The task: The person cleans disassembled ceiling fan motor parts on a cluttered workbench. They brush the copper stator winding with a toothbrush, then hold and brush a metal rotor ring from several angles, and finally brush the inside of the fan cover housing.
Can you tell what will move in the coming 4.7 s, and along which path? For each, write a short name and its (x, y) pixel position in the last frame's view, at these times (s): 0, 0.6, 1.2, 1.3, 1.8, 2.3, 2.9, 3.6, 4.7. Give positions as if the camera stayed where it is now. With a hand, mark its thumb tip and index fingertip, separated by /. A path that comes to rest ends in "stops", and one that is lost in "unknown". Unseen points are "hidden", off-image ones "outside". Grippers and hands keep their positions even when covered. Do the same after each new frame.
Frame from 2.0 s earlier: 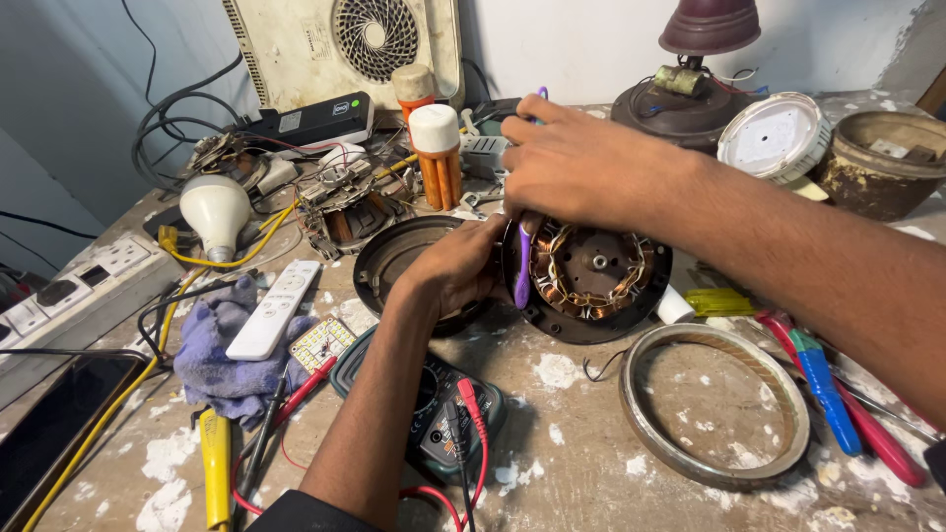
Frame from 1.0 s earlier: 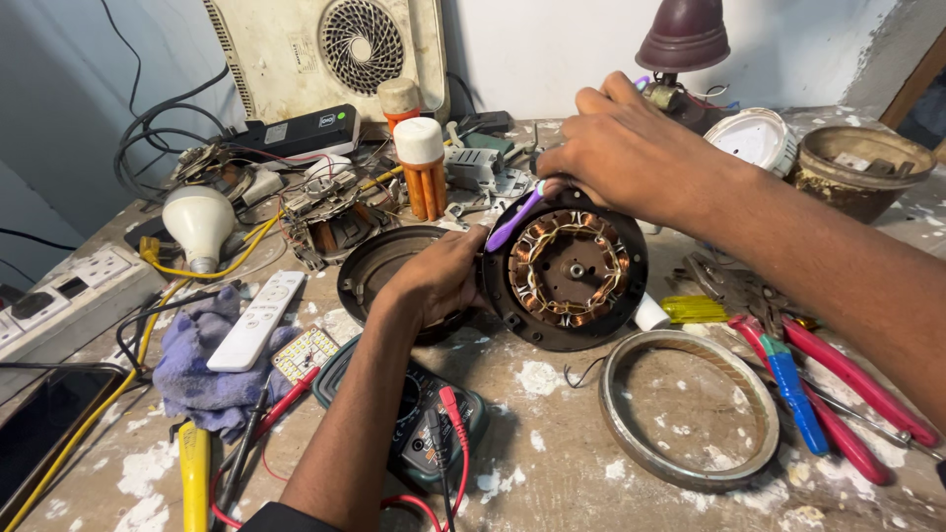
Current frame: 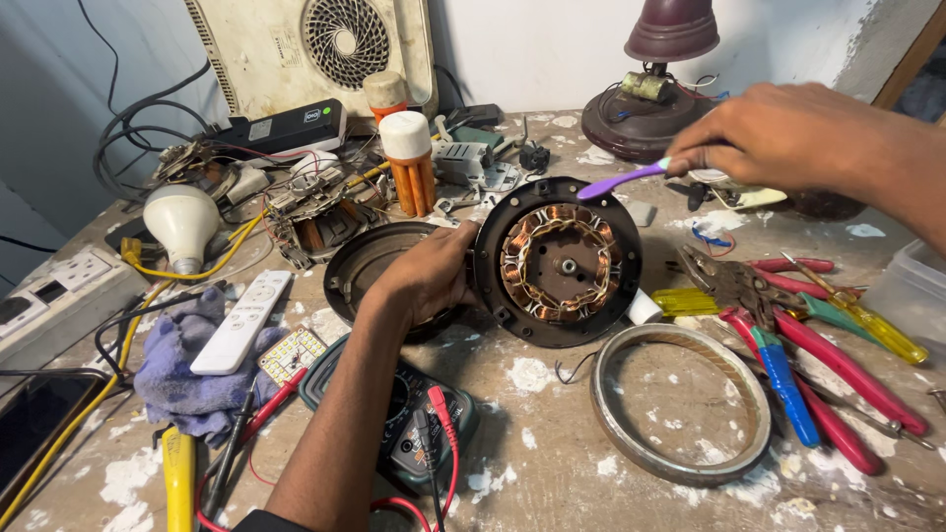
purple toothbrush: (665, 164) (676, 215) (697, 261) (714, 278) (673, 291) (680, 289) (694, 266) (688, 281) (665, 238)
left hand: (468, 220)/(494, 239) (467, 222)/(493, 240) (469, 217)/(493, 243) (469, 217)/(492, 243) (464, 218)/(490, 243) (466, 217)/(488, 244) (466, 216)/(492, 239) (467, 217)/(491, 238) (524, 276)/(504, 251)
right hand: (686, 162)/(672, 159) (692, 216)/(679, 217) (699, 264)/(728, 283) (724, 293)/(752, 283) (684, 300)/(680, 280) (694, 295)/(675, 273) (705, 277)/(706, 255) (703, 294)/(705, 281) (694, 245)/(695, 223)

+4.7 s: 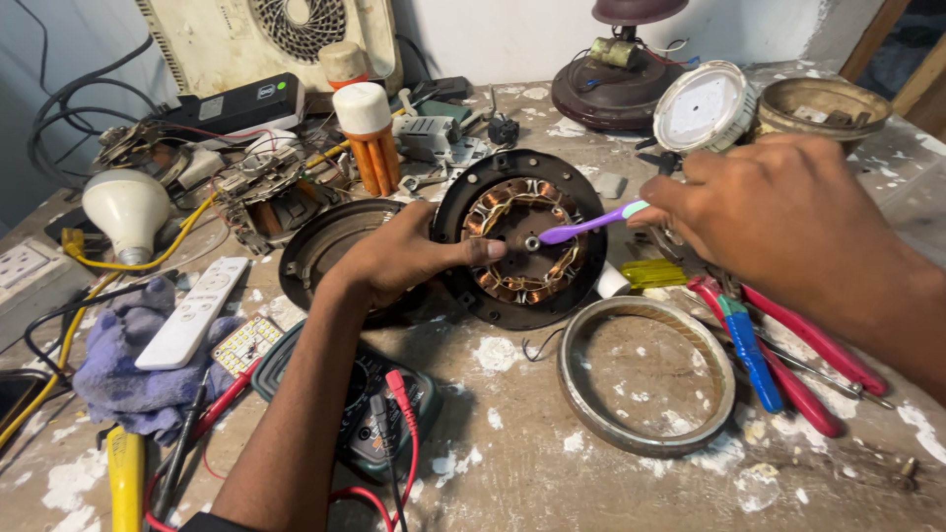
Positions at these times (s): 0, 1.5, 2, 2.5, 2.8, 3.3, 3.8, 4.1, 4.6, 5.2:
purple toothbrush: (636, 210) (640, 217) (601, 226) (600, 221) (626, 210) (645, 245) (656, 260) (656, 282) (648, 284) (667, 312)
left hand: (494, 254)/(476, 229) (496, 255)/(475, 240) (495, 254)/(469, 243) (493, 257)/(474, 244) (491, 257)/(471, 244) (491, 256)/(461, 247) (489, 259)/(462, 247) (490, 255)/(460, 246) (493, 255)/(466, 193) (495, 199)/(472, 147)
right hand: (664, 216)/(665, 194) (670, 239)/(668, 215) (605, 248)/(626, 212) (619, 235)/(621, 203) (650, 228)/(650, 211) (686, 266)/(680, 256) (698, 277)/(673, 270) (672, 294)/(675, 280) (646, 341)/(683, 307) (657, 324)/(656, 287)

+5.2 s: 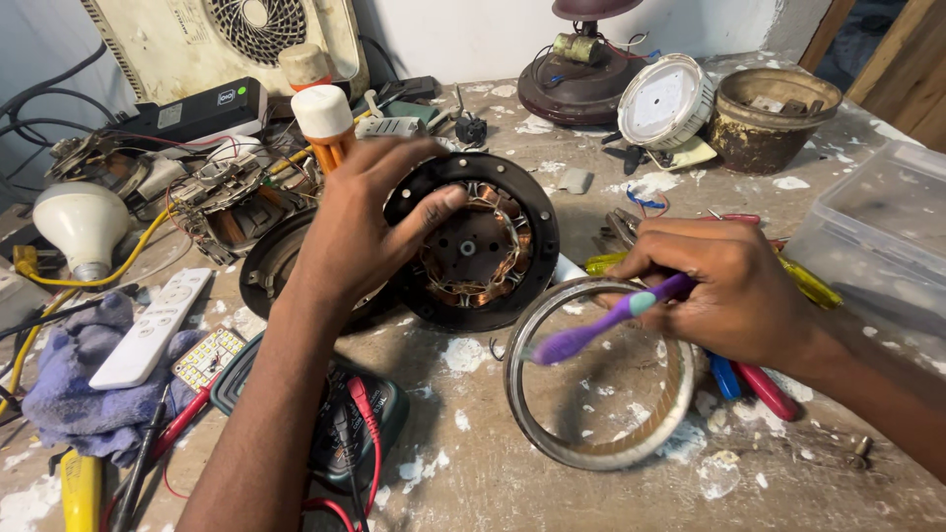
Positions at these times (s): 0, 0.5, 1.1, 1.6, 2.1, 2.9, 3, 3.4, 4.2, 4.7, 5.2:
purple toothbrush: (636, 304) (682, 282) (677, 211) (677, 213) (684, 216) (697, 197) (677, 219) (689, 207) (658, 233) (662, 238) (673, 226)
metal rotor ring: (599, 372) (587, 313) (615, 300) (613, 270) (608, 280) (611, 265) (613, 275) (606, 267) (595, 276) (597, 279) (603, 268)
left hand: (461, 199)/(437, 147) (467, 217)/(454, 166) (604, 288)/(575, 291) (625, 289)/(618, 248) (629, 293)/(606, 288) (623, 306)/(601, 294) (631, 303)/(610, 289) (618, 307)/(594, 301) (606, 314)/(592, 287) (611, 311)/(593, 299) (617, 308)/(602, 291)
right hand: (627, 317)/(624, 280) (622, 267)/(639, 248) (629, 250)/(629, 206) (678, 225)/(698, 252) (683, 221)/(693, 231) (708, 210)/(731, 214) (690, 226)/(705, 241) (701, 215)/(706, 219) (661, 239)/(675, 253) (678, 247)/(676, 262) (688, 232)/(739, 277)

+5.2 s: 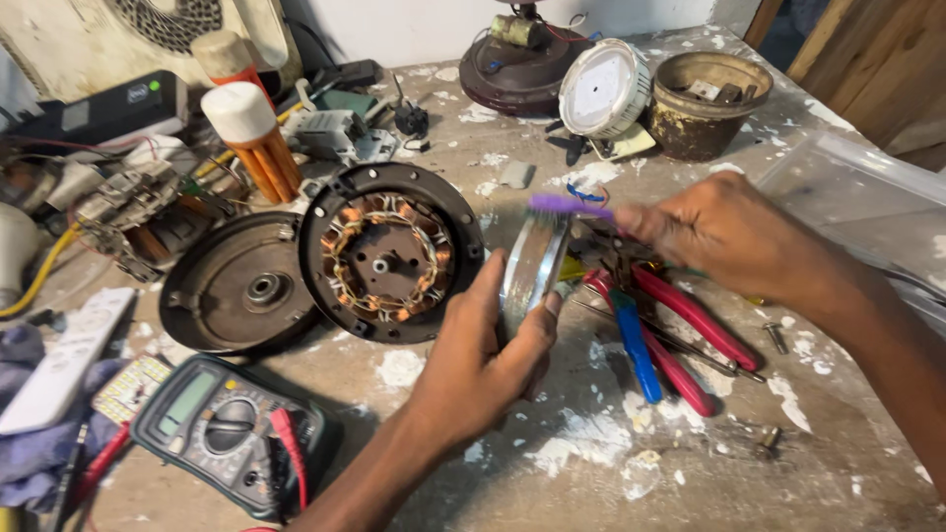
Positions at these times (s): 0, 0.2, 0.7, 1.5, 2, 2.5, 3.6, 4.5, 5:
purple toothbrush: (616, 216) (610, 204) (585, 200) (574, 215) (591, 205) (581, 218) (594, 234) (615, 224) (572, 232)
metal rotor ring: (534, 275) (539, 279) (515, 285) (495, 283) (493, 279) (497, 279) (510, 300) (532, 293) (542, 278)
left hand: (556, 308)/(543, 289) (556, 320)/(549, 285) (523, 291)/(528, 260) (498, 267)/(504, 263) (483, 243)/(489, 285) (416, 222)/(478, 303) (474, 243)/(489, 295) (567, 336)/(564, 347) (588, 317)/(582, 318)
right hand: (629, 223)/(680, 263) (622, 213)/(667, 250) (599, 212)/(671, 260) (590, 217)/(657, 276) (599, 208)/(682, 264) (597, 223)/(664, 276) (610, 247)/(611, 243) (630, 220)/(640, 256) (583, 235)/(541, 208)

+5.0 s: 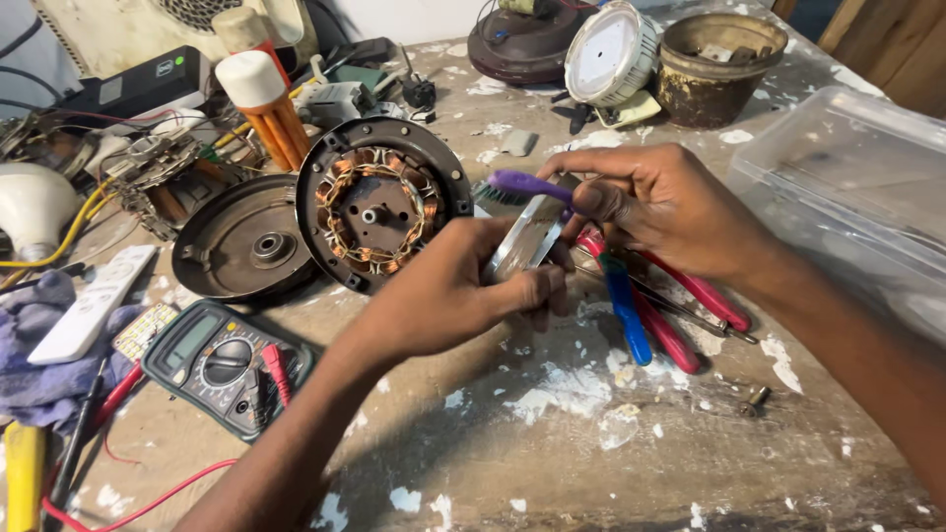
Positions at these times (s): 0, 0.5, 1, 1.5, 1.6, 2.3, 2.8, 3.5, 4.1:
purple toothbrush: (569, 197) (617, 101) (631, 155) (650, 151) (649, 142) (625, 185) (613, 218) (584, 226) (597, 189)
metal rotor ring: (532, 236) (548, 172) (568, 220) (564, 217) (563, 214) (534, 227) (544, 223) (534, 216) (527, 214)
left hand: (574, 273)/(574, 279) (564, 198)/(562, 219) (578, 262)/(578, 252) (586, 251)/(573, 245) (582, 251)/(572, 246) (589, 261)/(588, 275) (569, 263)/(568, 289) (554, 264)/(538, 295) (550, 255)/(530, 293)
right hand: (577, 197)/(541, 175) (617, 120)/(594, 108) (636, 162)/(642, 178) (657, 156)/(698, 198) (662, 151)/(674, 157) (626, 208)/(619, 192) (610, 218)/(625, 266) (595, 219)/(599, 248) (607, 187)/(618, 228)

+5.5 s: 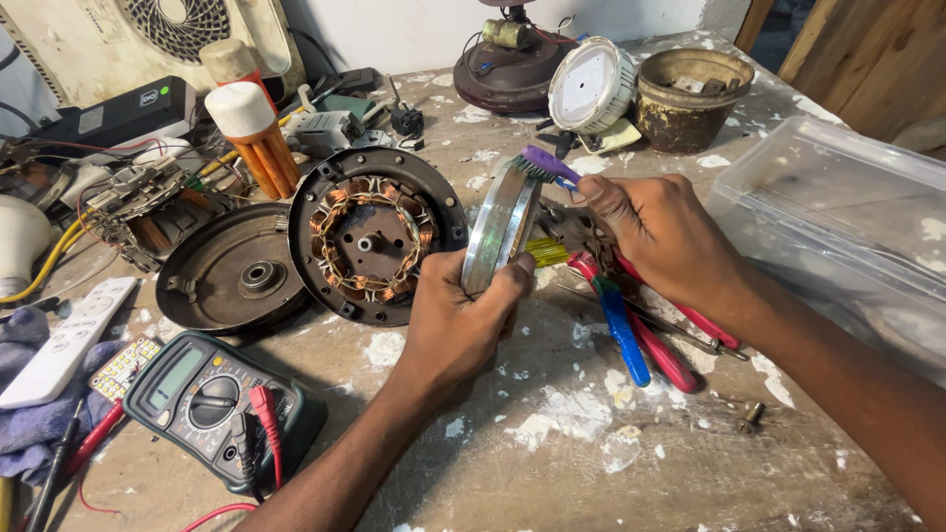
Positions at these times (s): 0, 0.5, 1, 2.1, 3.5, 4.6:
purple toothbrush: (579, 185) (573, 193) (570, 196) (600, 188) (611, 171) (566, 239)
metal rotor ring: (501, 229) (496, 229) (491, 230) (528, 251) (529, 246) (507, 240)
left hand: (525, 267)/(515, 308) (519, 264)/(517, 298) (511, 262)/(512, 300) (546, 297)/(527, 319) (539, 295)/(523, 321) (524, 275)/(527, 305)
right hand: (586, 183)/(615, 226) (578, 193)/(610, 246) (576, 199)/(609, 245) (598, 202)/(652, 208) (612, 185)/(633, 181) (566, 249)/(566, 254)

